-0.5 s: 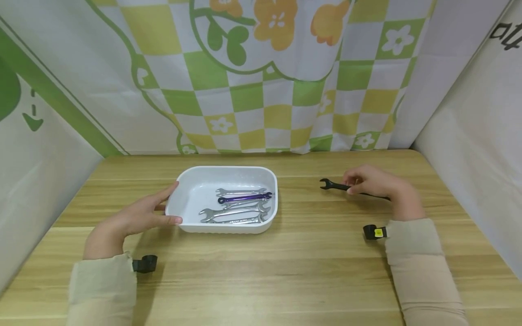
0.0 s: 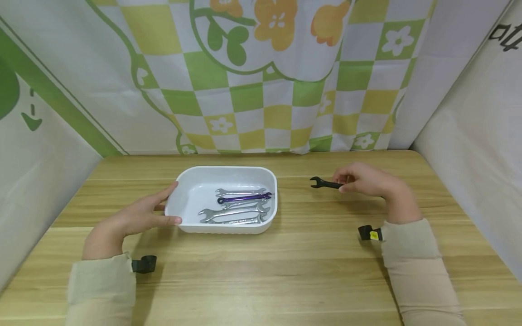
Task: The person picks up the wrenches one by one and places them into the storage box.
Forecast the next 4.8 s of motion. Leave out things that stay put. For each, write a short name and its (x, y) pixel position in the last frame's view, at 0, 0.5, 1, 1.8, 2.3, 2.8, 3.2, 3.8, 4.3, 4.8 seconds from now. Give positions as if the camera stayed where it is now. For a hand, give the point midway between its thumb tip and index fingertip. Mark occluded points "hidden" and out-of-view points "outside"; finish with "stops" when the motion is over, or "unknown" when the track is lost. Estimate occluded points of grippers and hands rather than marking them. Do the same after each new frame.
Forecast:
black open-end wrench: (346, 187) (331, 188) (310, 183) (263, 170) (233, 171) (224, 186) (229, 193) (231, 201) stops
right hand: (327, 187) (312, 188) (291, 184) (245, 172) (216, 173) (208, 188) (214, 194) (215, 202) stops

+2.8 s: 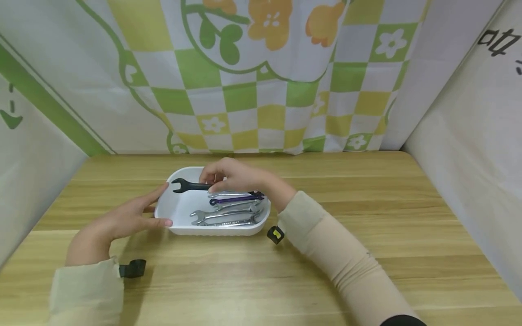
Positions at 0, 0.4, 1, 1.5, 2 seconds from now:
black open-end wrench: (216, 187) (222, 195) (223, 203) stops
right hand: (200, 189) (207, 195) (208, 203) stops

